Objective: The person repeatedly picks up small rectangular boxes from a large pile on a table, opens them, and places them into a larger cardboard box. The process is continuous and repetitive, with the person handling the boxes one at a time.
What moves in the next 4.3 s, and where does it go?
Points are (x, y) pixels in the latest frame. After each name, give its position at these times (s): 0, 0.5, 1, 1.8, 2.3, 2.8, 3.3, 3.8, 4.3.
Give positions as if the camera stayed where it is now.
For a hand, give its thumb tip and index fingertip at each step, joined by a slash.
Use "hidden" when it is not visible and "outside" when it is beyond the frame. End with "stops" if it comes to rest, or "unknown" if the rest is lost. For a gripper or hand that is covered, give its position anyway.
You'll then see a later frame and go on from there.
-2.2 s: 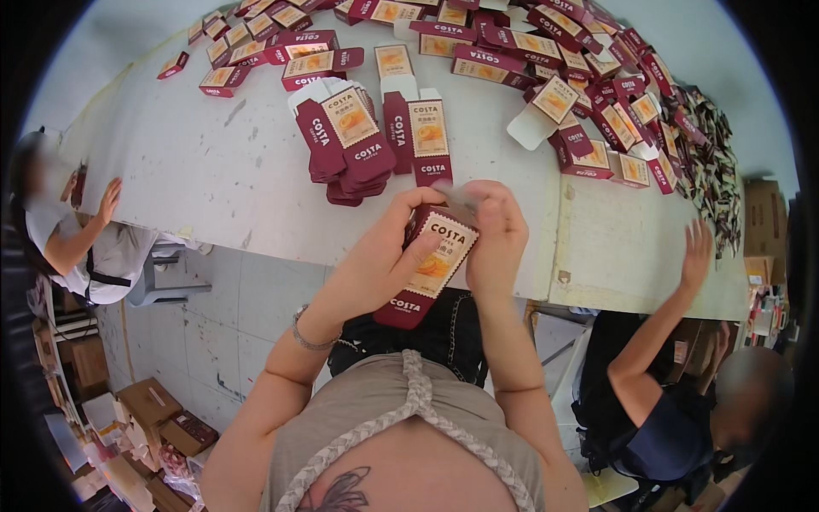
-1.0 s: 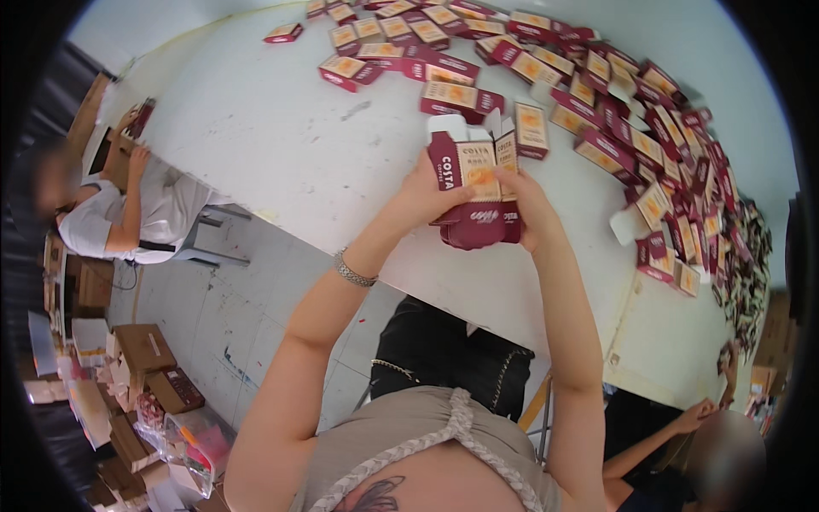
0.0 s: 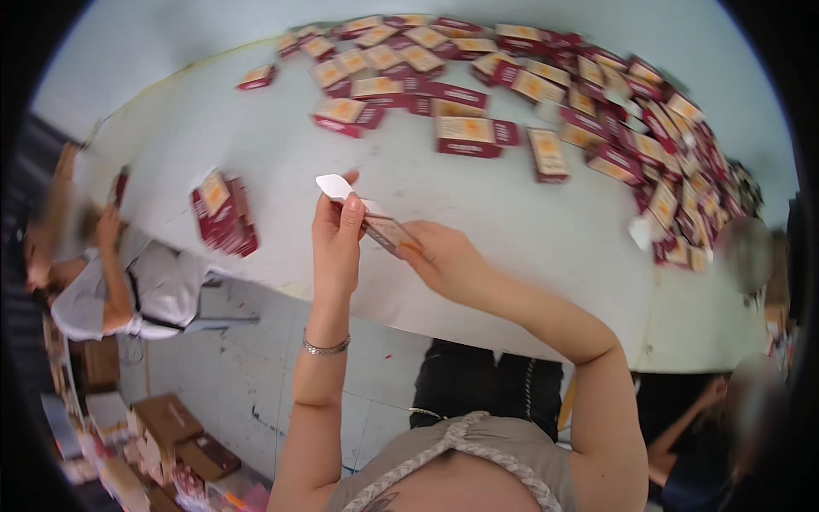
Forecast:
maroon Costa box: (377, 224) (631, 322) (645, 364) (617, 357) (577, 338) hidden hidden hidden hidden
pile of open Costa boxes: (563, 102) (563, 102) (563, 102) (563, 102) (563, 102) (546, 162) (539, 141) (540, 118) (568, 138)
white folding chair: hidden hidden hidden hidden hidden hidden (480, 474) (464, 473) (389, 477)
left hand: (346, 200)/(349, 182) (604, 308)/(592, 251) (620, 337)/(622, 304) (591, 337)/(596, 283) (563, 321)/(568, 289) (298, 83)/(304, 89) (352, 63)/(335, 74) (340, 106)/(316, 94) (313, 107)/(292, 103)
right hand: (402, 253)/(393, 230) (591, 305)/(623, 265) (644, 312)/(641, 307) (613, 310)/(603, 298) (586, 318)/(582, 287) (641, 321)/(673, 317) outside outside outside

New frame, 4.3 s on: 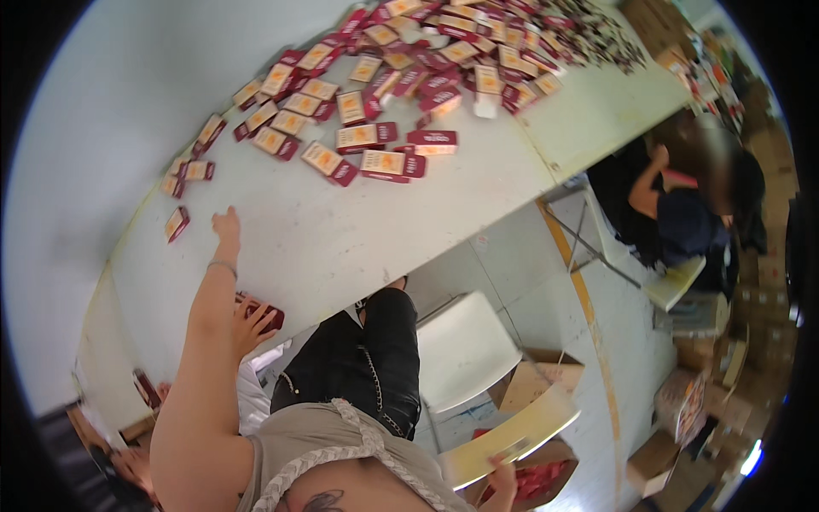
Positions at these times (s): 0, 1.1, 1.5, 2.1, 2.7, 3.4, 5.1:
pile of open Costa boxes: (397, 83) (370, 93) (427, 59) (415, 76) (438, 65) (440, 73) (435, 67)
left hand: (230, 206)/(213, 215) (216, 142)/(210, 138) (276, 71)/(268, 75) (318, 195)/(281, 167) (338, 107)/(313, 96) (378, 152)/(341, 137) (318, 143)/(294, 145)
right hand: (489, 456)/(493, 447) (365, 153)/(395, 111) (391, 82)/(425, 53) (377, 203)/(400, 167) (575, 11)/outside (621, 20)/(627, 19) (506, 141)/(538, 125)

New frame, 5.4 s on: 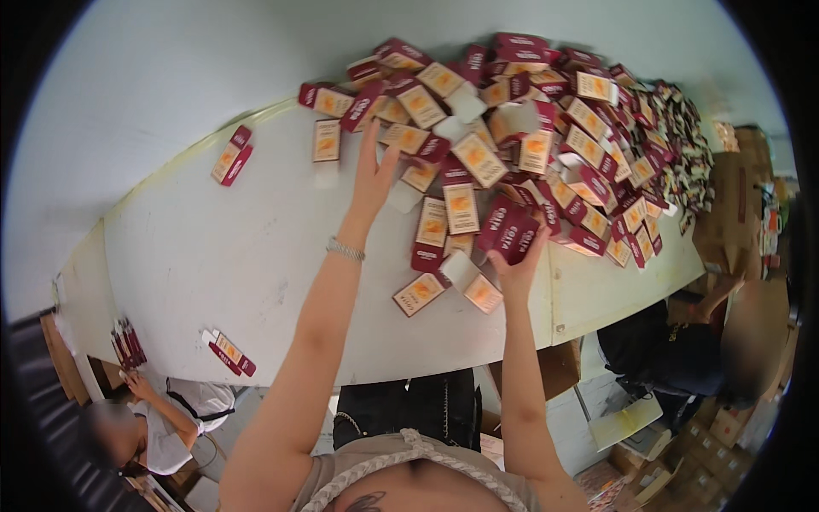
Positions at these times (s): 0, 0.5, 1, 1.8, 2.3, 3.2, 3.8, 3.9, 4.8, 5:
pile of open Costa boxes: (499, 154) (494, 154) (525, 147) (525, 133) stops
brown cardboard supply carton: (736, 192) (736, 192) (736, 192) (738, 349) (676, 313) (614, 432) (410, 456) (402, 448) (494, 455) (503, 463)
clear plastic bag: hidden hidden hidden (748, 344) (695, 314) (587, 454) (392, 434) (390, 447) (397, 492) (463, 511)
bunch of maroon Costa sachets: hidden hidden hidden (734, 351) (685, 353) (623, 449) outside outside (387, 395) (440, 391)
left hand: (395, 150)/(375, 123) (312, 170)/(279, 144) (393, 143)/(369, 118) (747, 340)/(785, 280) (712, 332)/(703, 321) outside (395, 510)/(402, 502) outside unknown
right hand: (491, 253)/(546, 229) (403, 315)/(461, 286) (458, 227)/(496, 201) (697, 395)/(705, 386) (740, 312)/(735, 317) outside (466, 471)/(489, 435) (488, 425)/(533, 389) (532, 457)/(526, 449) (534, 465)/(519, 459)

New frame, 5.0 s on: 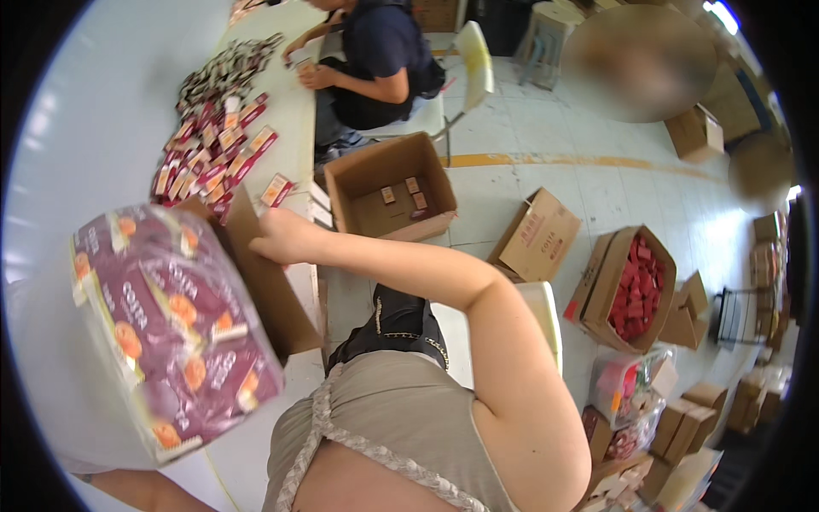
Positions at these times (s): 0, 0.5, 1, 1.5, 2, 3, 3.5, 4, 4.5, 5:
pile of open Costa boxes: (211, 156) (211, 156) (211, 156) (211, 156) (172, 275) (203, 240) stops
brown cardboard supply carton: (262, 275) (564, 142) hidden hidden hidden hidden hidden hidden hidden hidden
clear plastic bag: (154, 333) (81, 400) (192, 454) (279, 490) (220, 448) (145, 427) (135, 409) (93, 413) (174, 443) (347, 296)
bunch of maroon Costa sachets: (173, 326) (68, 395) (231, 419) (338, 433) (279, 394) (208, 380) (209, 392) (228, 384) stops
left hand: (58, 367)/(66, 369) (46, 304)/(59, 297) outside outside (187, 488)/(192, 487) (149, 489)/(154, 486) (75, 438)/(77, 434) unknown
right hand: (258, 244)/(276, 255) (655, 133)/(649, 116) (457, 170)/(450, 160) (260, 411)/(249, 419) (204, 329)/(199, 328) (92, 335)/(99, 334) (47, 335)/(51, 341) (58, 414)/(52, 399) (120, 388)/(123, 384) (362, 285)/(353, 283)

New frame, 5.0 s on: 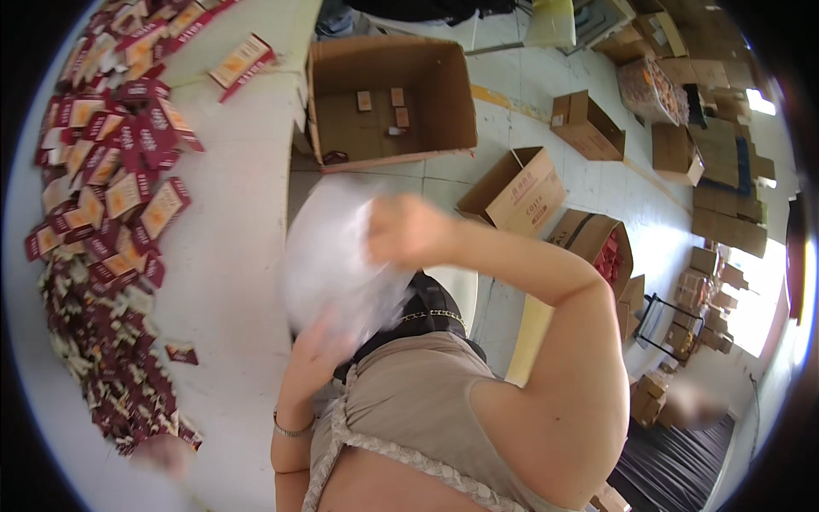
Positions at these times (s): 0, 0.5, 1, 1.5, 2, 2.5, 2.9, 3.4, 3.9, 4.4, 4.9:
clear plastic bag: (343, 262) (495, 159) (512, 209) (536, 176) hidden hidden hidden hidden hidden hidden hidden
small open cardboard carton with red print: (514, 195) (514, 195) (511, 203) (510, 207) (499, 236) hidden hidden hidden hidden hidden hidden
maroon Costa box: hidden hidden hidden hidden (163, 221) (163, 221) (163, 221) (196, 247) (235, 406) (233, 396) (230, 367)
maroon Costa sachet: (180, 352) (180, 352) (180, 352) (180, 352) (180, 352) (180, 352) (180, 352) (180, 352) (161, 345) (189, 336) (217, 357)
left hand: (345, 333)/(344, 304) (255, 311)/(238, 283) (241, 323)/(225, 297) (270, 316)/(254, 294) (376, 361)/(383, 355) (366, 370)/(372, 368) (338, 356)/(334, 360) (277, 362)/(251, 357) (241, 394)/(223, 425) (246, 381)/(222, 407) (246, 354)/(216, 376)
right hand: (383, 254)/(372, 253) (505, 156)/(504, 148) (499, 231)/(499, 218) (530, 206)/(532, 206) (422, 231)/(418, 231) (374, 221)/(374, 210) (348, 228)/(344, 217) (212, 251)/(211, 220) (172, 349)/(155, 341) (180, 342)/(172, 336) (205, 362)/(198, 356)

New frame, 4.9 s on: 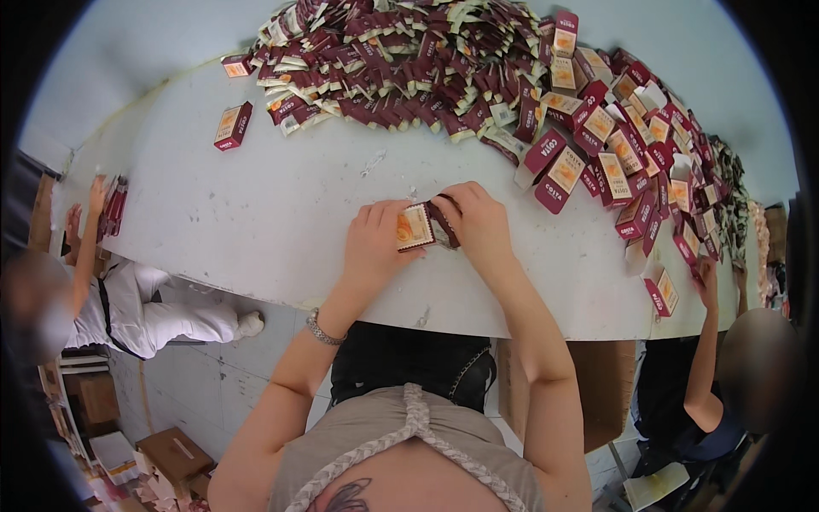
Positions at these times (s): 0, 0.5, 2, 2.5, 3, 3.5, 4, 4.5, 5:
maroon Costa box: (409, 227) (410, 234) (439, 287) (440, 280) (455, 301) hidden hidden hidden hidden
maroon Costa sachet: (443, 221) (452, 254) hidden hidden hidden hidden hidden hidden hidden
maroon Costa box: (232, 125) (232, 125) (232, 125) (232, 125) (232, 125) (240, 128) (393, 216) (427, 215) (429, 218)
small bunch of Costa sachets: hidden hidden hidden hidden hidden (500, 138) (515, 146) (486, 202) (448, 201)
left hand: (416, 252)/(406, 204) (417, 259)/(410, 213) (446, 273)/(443, 237) (449, 274)/(433, 234) (467, 277)/(471, 264) (249, 138)/(228, 119) (400, 241)/(387, 194) (428, 229)/(417, 180) (444, 241)/(419, 185)
right hand: (438, 201)/(447, 194) (446, 231)/(436, 212) (454, 254)/(448, 245) (458, 250)/(451, 237) (478, 292)/(479, 268) (506, 229)/(509, 205) (522, 152)/(528, 148) (500, 210)/(498, 198) (447, 220)/(453, 193)

